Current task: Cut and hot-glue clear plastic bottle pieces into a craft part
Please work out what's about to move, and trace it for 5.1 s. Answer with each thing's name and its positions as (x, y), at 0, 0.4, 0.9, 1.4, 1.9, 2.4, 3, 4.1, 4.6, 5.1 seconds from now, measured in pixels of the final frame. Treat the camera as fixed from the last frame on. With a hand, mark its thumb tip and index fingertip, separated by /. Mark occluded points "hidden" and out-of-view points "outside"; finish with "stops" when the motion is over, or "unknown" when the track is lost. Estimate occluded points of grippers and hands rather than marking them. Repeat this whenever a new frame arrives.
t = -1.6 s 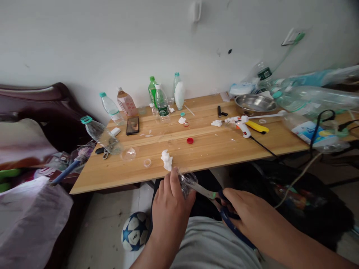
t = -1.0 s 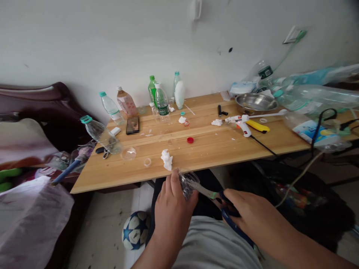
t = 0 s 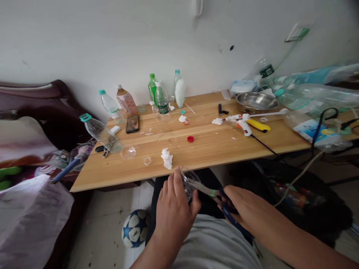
left hand: (190, 189)/(180, 168) (193, 189)/(181, 169) (193, 191)/(181, 169) (192, 192)/(187, 174) (198, 195)/(192, 173) (197, 195)/(188, 171) (195, 194)/(185, 169) (198, 197)/(186, 170) (196, 196)/(185, 170) (195, 195)/(183, 170)
right hand: (227, 209)/(226, 207) (229, 210)/(229, 209) (234, 210)/(230, 209) (234, 210)/(232, 210) (236, 214)/(232, 211) (237, 214)/(231, 210) (236, 214)/(233, 212) stops

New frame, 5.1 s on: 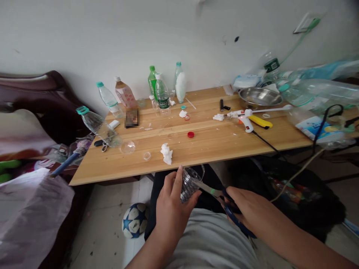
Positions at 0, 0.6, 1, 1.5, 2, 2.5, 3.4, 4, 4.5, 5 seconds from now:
left hand: (194, 190)/(182, 165) (195, 192)/(184, 166) (196, 194)/(185, 168) (193, 192)/(186, 170) (193, 191)/(192, 174) (195, 193)/(190, 171) (196, 194)/(188, 170) (196, 194)/(188, 171) (195, 194)/(187, 171) (194, 192)/(184, 169)

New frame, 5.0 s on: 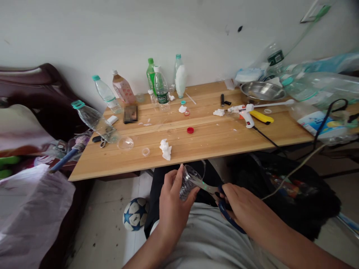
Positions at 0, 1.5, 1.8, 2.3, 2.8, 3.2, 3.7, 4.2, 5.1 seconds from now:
blue-handled scissors: (216, 193) (221, 206) (220, 205) (217, 201) (217, 199) (218, 205) (223, 209) (223, 206) (224, 201)
clear ribbed plastic bottle section: (189, 183) (185, 191) (187, 192) (188, 189) (188, 189) (185, 194) (185, 191) stops
left hand: (193, 187)/(183, 164) (196, 201)/(187, 174) (197, 201)/(187, 173) (192, 194)/(182, 171) (192, 196)/(180, 171) (196, 204)/(189, 178) (194, 198)/(187, 176) (199, 202)/(191, 178) (197, 199)/(183, 169)
right hand: (230, 206)/(223, 201) (237, 218)/(228, 215) (233, 217)/(227, 215) (234, 213)/(226, 212) (237, 212)/(226, 209) (234, 217)/(225, 214) (239, 222)/(229, 215) (240, 221)/(231, 217) (225, 212)/(225, 209)

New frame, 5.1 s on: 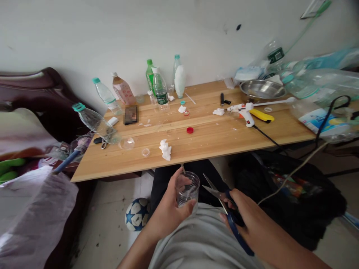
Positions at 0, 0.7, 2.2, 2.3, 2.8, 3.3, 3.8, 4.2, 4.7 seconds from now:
clear ribbed plastic bottle section: (187, 190) (179, 186) (187, 192) (187, 192) (190, 194) (193, 196) (193, 196) (195, 198) (195, 199)
left hand: (196, 199)/(182, 169) (187, 188)/(169, 171) (190, 192)/(178, 179) (190, 193)/(178, 179) (192, 193)/(181, 180) (194, 195)/(185, 181) (194, 197)/(185, 182) (198, 200)/(188, 183) (200, 206)/(191, 185)
right hand: (225, 212)/(225, 208) (218, 213)/(221, 209) (227, 214)/(232, 217) (227, 213)/(233, 218) (233, 212)/(233, 214) (234, 212)/(230, 212) (237, 211)/(238, 213) (237, 212)/(232, 211) (240, 210)/(233, 208)

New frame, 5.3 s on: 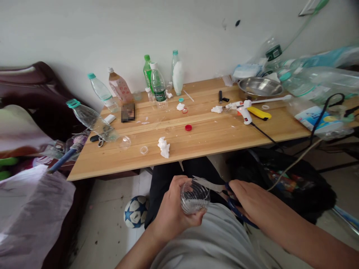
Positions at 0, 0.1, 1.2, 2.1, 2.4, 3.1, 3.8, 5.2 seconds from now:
blue-handled scissors: (224, 191) (225, 191) (226, 189) (224, 192) (223, 194) (223, 189) (217, 186) (221, 186)
clear ribbed plastic bottle section: (195, 197) (195, 196) (195, 201) (191, 202) (192, 206) (187, 197) (186, 186) (187, 192)
left hand: (200, 211)/(191, 184) (200, 211)/(191, 185) (200, 219)/(197, 190) (194, 227)/(196, 195) (197, 239)/(200, 204) (190, 224)/(187, 177) (190, 188)/(181, 173) (193, 204)/(188, 178)
right hand: (240, 203)/(232, 200) (239, 203)/(233, 200) (243, 197)/(235, 196) (238, 200)/(232, 199) (237, 202)/(233, 201) (234, 198)/(233, 196) (231, 195)/(225, 195) (235, 193)/(231, 194)

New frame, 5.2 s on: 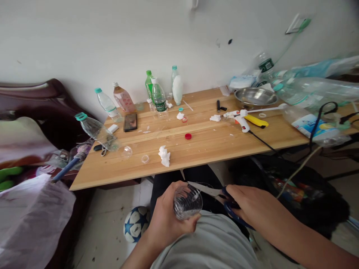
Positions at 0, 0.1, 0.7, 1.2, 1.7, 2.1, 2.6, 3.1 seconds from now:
blue-handled scissors: (222, 195) (222, 195) (222, 196) (223, 200) (282, 168) (236, 201) (217, 205) (210, 197)
clear ribbed plastic bottle section: (187, 202) (188, 203) (189, 205) (198, 221) (182, 212) (176, 213) (171, 209) (169, 207)
left hand: (194, 215)/(188, 187) (195, 217)/(190, 189) (196, 223)/(193, 192) (201, 247)/(205, 210) (183, 227)/(187, 185) (163, 193)/(177, 180) (167, 195)/(172, 179) (163, 186)/(171, 178)
right hand: (236, 203)/(232, 204) (237, 204)/(231, 205) (239, 204)/(232, 204) (237, 205)/(236, 205) (267, 170)/(263, 177) (227, 199)/(223, 199) (214, 211)/(215, 211) (211, 210)/(210, 198)

